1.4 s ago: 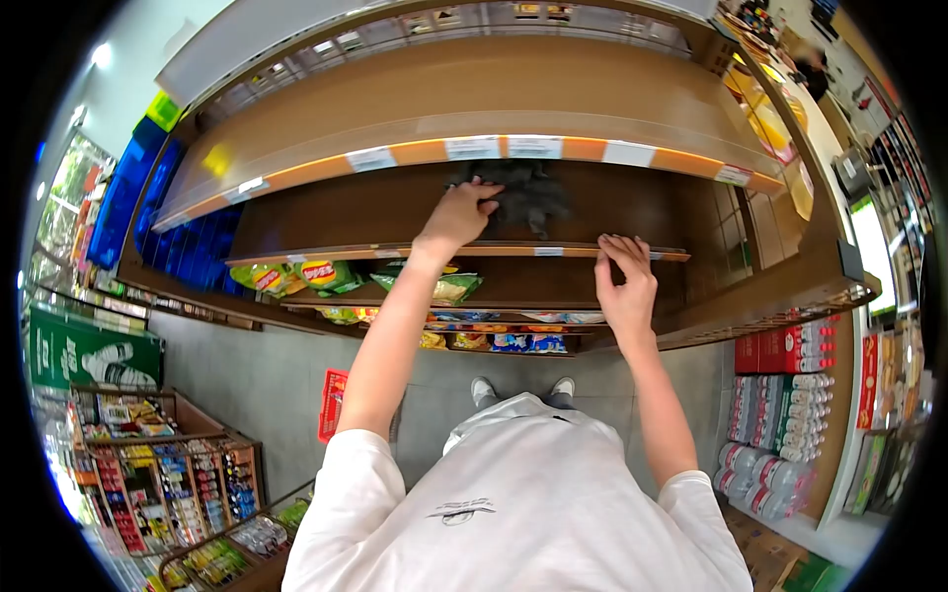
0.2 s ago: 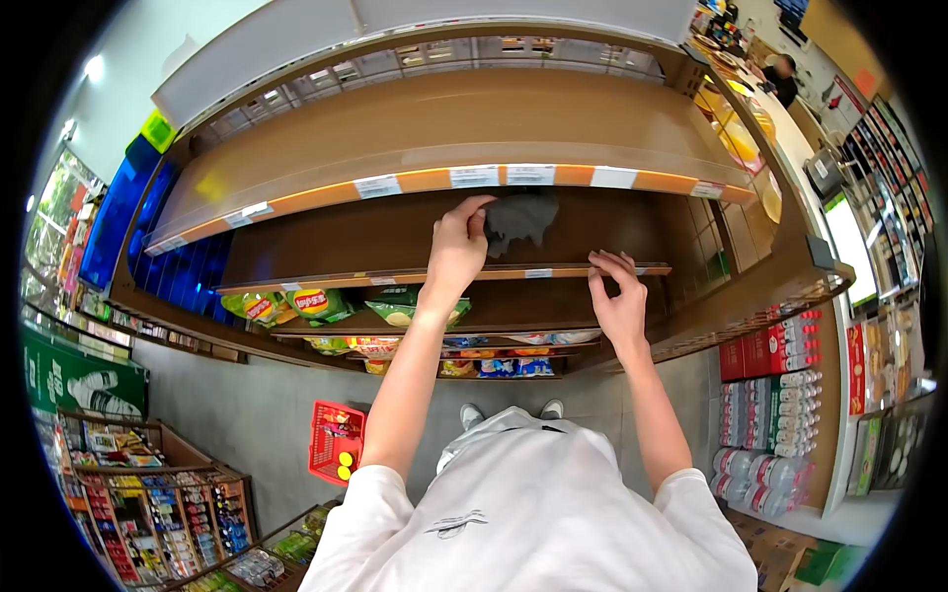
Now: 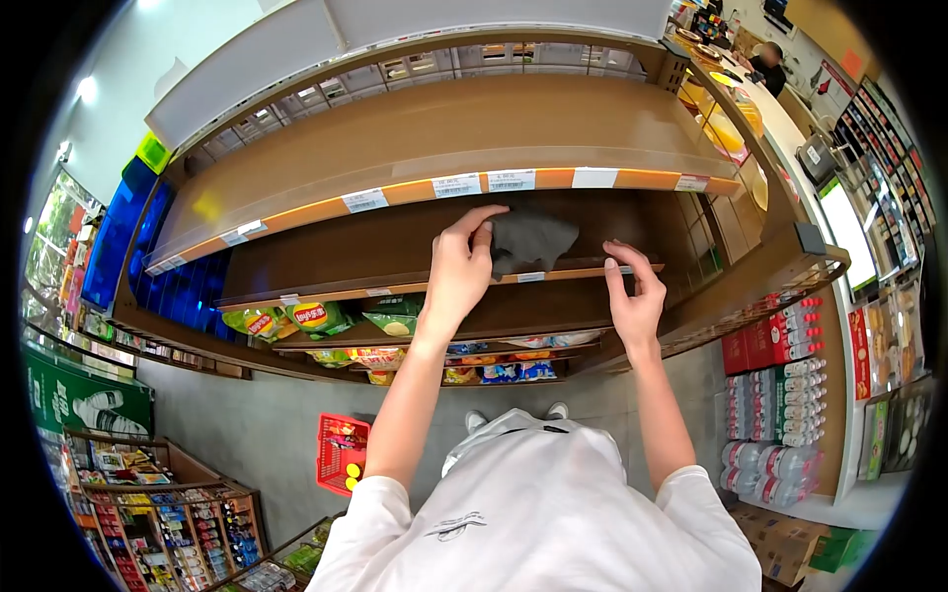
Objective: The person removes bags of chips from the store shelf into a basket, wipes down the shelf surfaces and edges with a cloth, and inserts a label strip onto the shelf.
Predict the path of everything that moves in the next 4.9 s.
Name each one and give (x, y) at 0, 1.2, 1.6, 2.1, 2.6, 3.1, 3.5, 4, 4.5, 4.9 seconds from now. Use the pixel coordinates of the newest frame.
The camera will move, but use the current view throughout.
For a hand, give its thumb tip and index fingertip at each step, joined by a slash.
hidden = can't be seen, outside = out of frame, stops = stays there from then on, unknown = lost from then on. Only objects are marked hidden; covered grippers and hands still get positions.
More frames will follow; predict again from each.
dark grey cloth: (532, 240) (789, 244) (742, 260) (770, 241) (692, 290) (753, 273) (813, 230) (763, 253) (805, 249) (840, 249)
left hand: (490, 225)/(505, 211) (776, 275)/(801, 259) (734, 297)/(745, 289) (763, 282)/(779, 270) (687, 327)/(690, 328) (740, 331)/(760, 332) (810, 265)/(836, 253) (740, 265)/(782, 255) (813, 256)/(834, 251) (843, 239)/(863, 236)
right hand: (608, 265)/(608, 249) (818, 300)/(835, 284) (744, 303)/(773, 286) (792, 290)/(807, 271) (697, 332)/(715, 320) (769, 347)/(793, 331) (825, 357)/(835, 329) (817, 361)/(817, 332) (815, 333)/(823, 308) (837, 281)/(860, 272)

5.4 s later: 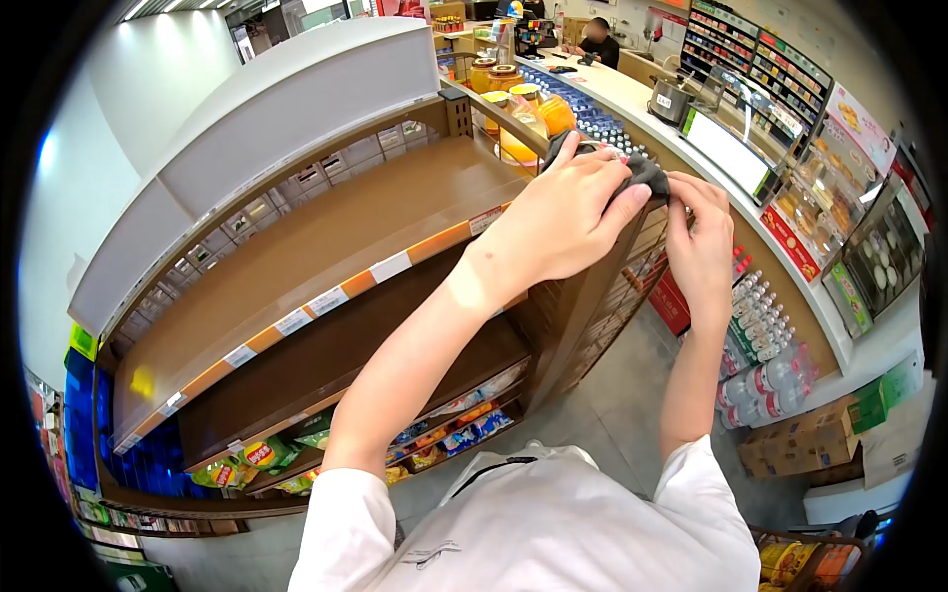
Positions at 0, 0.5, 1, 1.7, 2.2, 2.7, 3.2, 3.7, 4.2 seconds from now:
dark grey cloth: (625, 170) (594, 172) stops
dark green Lay's chip bag: (314, 431) (314, 431) (314, 431) (314, 431) (314, 431) (338, 433) (342, 425) (328, 457) (307, 496)
left hand: (637, 202)/(633, 179) (533, 314)/(542, 304) (436, 433)/(426, 453) (425, 502)/(426, 510) (340, 468)/(331, 464) (358, 458)/(324, 426) (358, 444)/(330, 411) (341, 455)/(327, 432) (334, 496)/(324, 473)
right hand: (675, 196)/(667, 175) (673, 272)/(674, 248) (467, 392)/(462, 386) (419, 455)/(416, 450) (388, 452)/(389, 418) (394, 442)/(390, 395) (381, 435)/(377, 404) (376, 438)/(348, 407) (360, 507)/(355, 451)

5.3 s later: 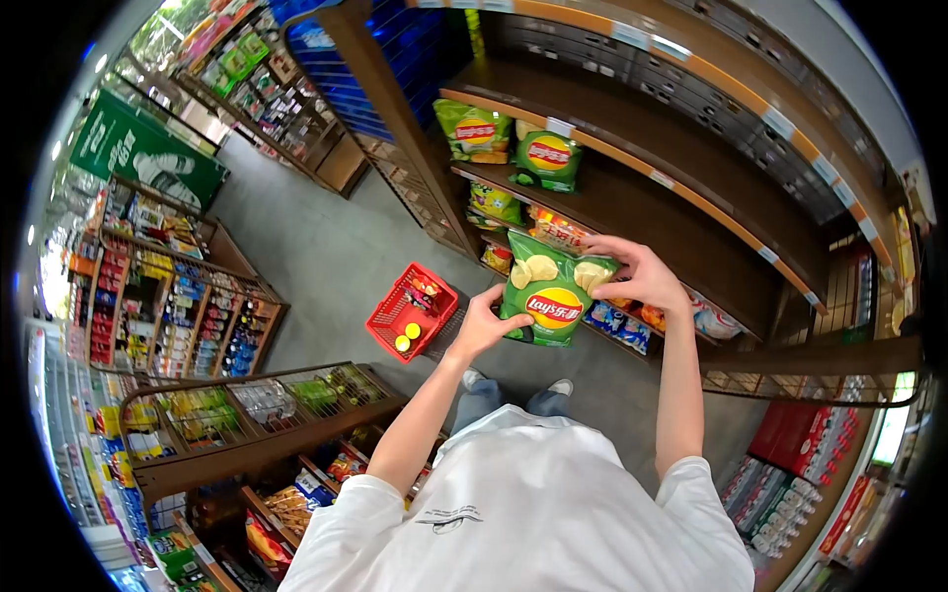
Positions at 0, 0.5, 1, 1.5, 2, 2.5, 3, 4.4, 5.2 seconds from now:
dark green Lay's chip bag: (552, 290) (406, 287) (374, 293) (372, 295) (391, 299) (398, 304) (409, 311) stops
left hand: (531, 317)/(521, 291) (404, 308)/(396, 283) (371, 305)/(376, 312) (374, 309)/(378, 316) (386, 308)/(393, 314) (393, 309)/(402, 316) (407, 316)/(412, 320) (387, 288)/(394, 294) (339, 260)/(354, 280)
right hand: (595, 296)/(583, 243) (418, 295)/(431, 247) (375, 296)/(387, 268) (374, 302)/(378, 284) (393, 308)/(398, 293) (400, 314)/(404, 300) (411, 322)/(413, 304) (388, 259)/(402, 269) (374, 231)/(393, 251)

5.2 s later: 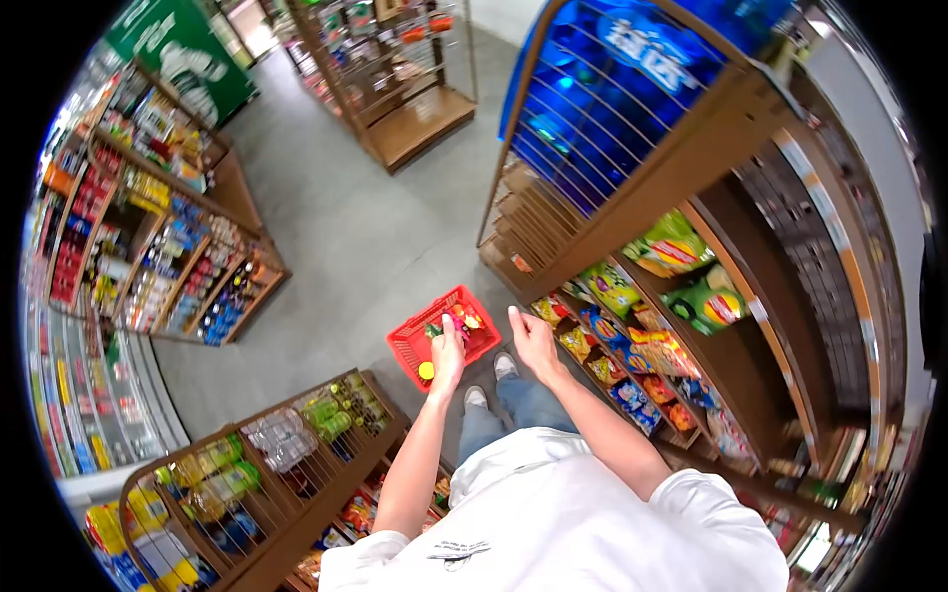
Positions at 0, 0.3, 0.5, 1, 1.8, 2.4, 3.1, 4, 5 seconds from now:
dark green Lay's chip bag: (708, 303) (708, 303) (708, 303) (708, 303) (710, 307) (720, 336) (741, 375) (662, 407) (498, 395)
left hand: (441, 315)/(456, 348) (505, 329)/(501, 359) (557, 346)/(550, 367) (660, 351)/(663, 352) (707, 314)/(703, 268) (706, 341)/(707, 320) (744, 378)/(741, 318) (660, 422)/(650, 373) (492, 411)/(469, 371)
right hand: (512, 308)/(523, 334) (546, 334)/(557, 365) (616, 346)/(613, 377) (712, 356)/(704, 379) (726, 309)/(732, 298) (718, 358)/(744, 339) (770, 369)/(768, 349) (693, 419)/(687, 378) (512, 412)/(517, 386)

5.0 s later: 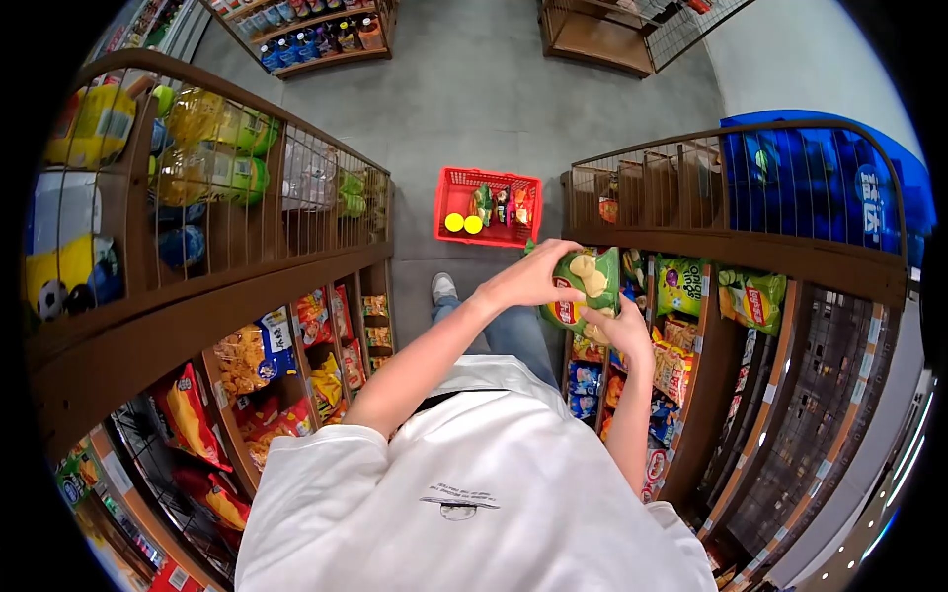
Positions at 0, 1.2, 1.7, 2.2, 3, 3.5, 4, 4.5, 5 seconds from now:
dark green Lay's chip bag: (584, 289) (473, 184) (471, 196) (465, 193) (462, 201) stops
left hand: (579, 298)/(580, 248) (463, 194)/(456, 187) (463, 200)/(455, 199) (458, 193)/(455, 197) (463, 205)/(459, 207) (470, 209)/(468, 212) (491, 205)/(483, 226) (506, 169)/(506, 182) (551, 134)/(554, 133)
right hand: (583, 312)/(594, 294) (473, 192)/(480, 189) (467, 205)/(479, 201) (462, 202)/(476, 207) (467, 208)/(475, 209) (488, 208)/(485, 207) (522, 202)/(528, 215) (560, 155)/(548, 168) (576, 157)/(582, 162)

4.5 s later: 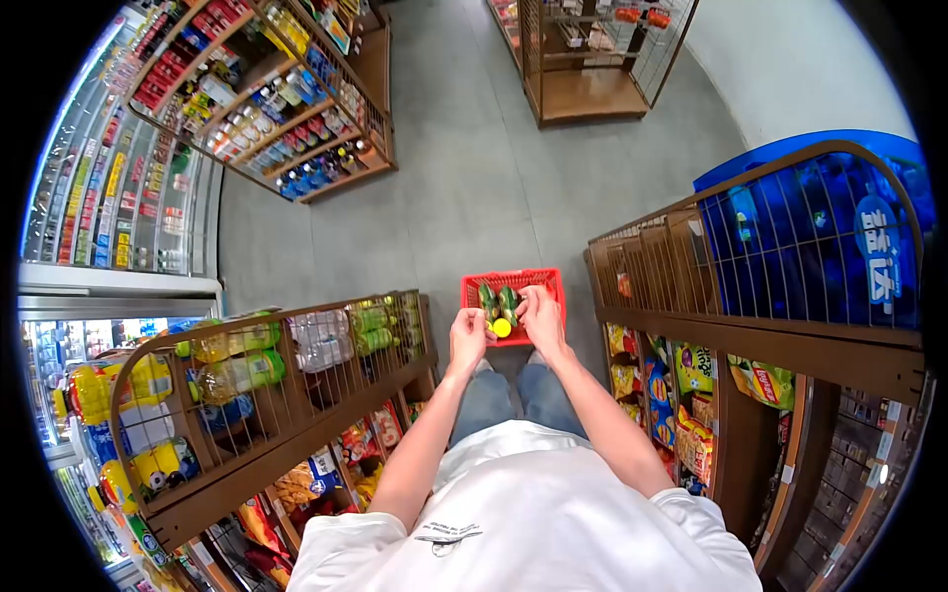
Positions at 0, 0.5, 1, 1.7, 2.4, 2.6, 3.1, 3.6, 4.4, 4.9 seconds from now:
lime green Lay's chip bag: (761, 380) (761, 380) (761, 380) (761, 380) (761, 380) (767, 370) (751, 383) (743, 432) (671, 451) (620, 399)
left hand: (482, 309)/(487, 319) (503, 278)/(507, 275) (597, 342)/(605, 353) (678, 433)/(673, 427) (756, 404)/(756, 347) (760, 405)/(767, 339) (736, 403)/(751, 365) (739, 436)/(759, 395) (682, 448)/(675, 427) (608, 369)/(613, 355)
right hand: (527, 286)/(521, 297) (527, 301)/(535, 303) (630, 388)/(636, 416) (704, 470)/(703, 478) (758, 428)/(768, 418) (764, 406)/(778, 409) (750, 412)/(766, 407) (766, 465)/(773, 454) (726, 470)/(710, 444) (661, 397)/(657, 378)

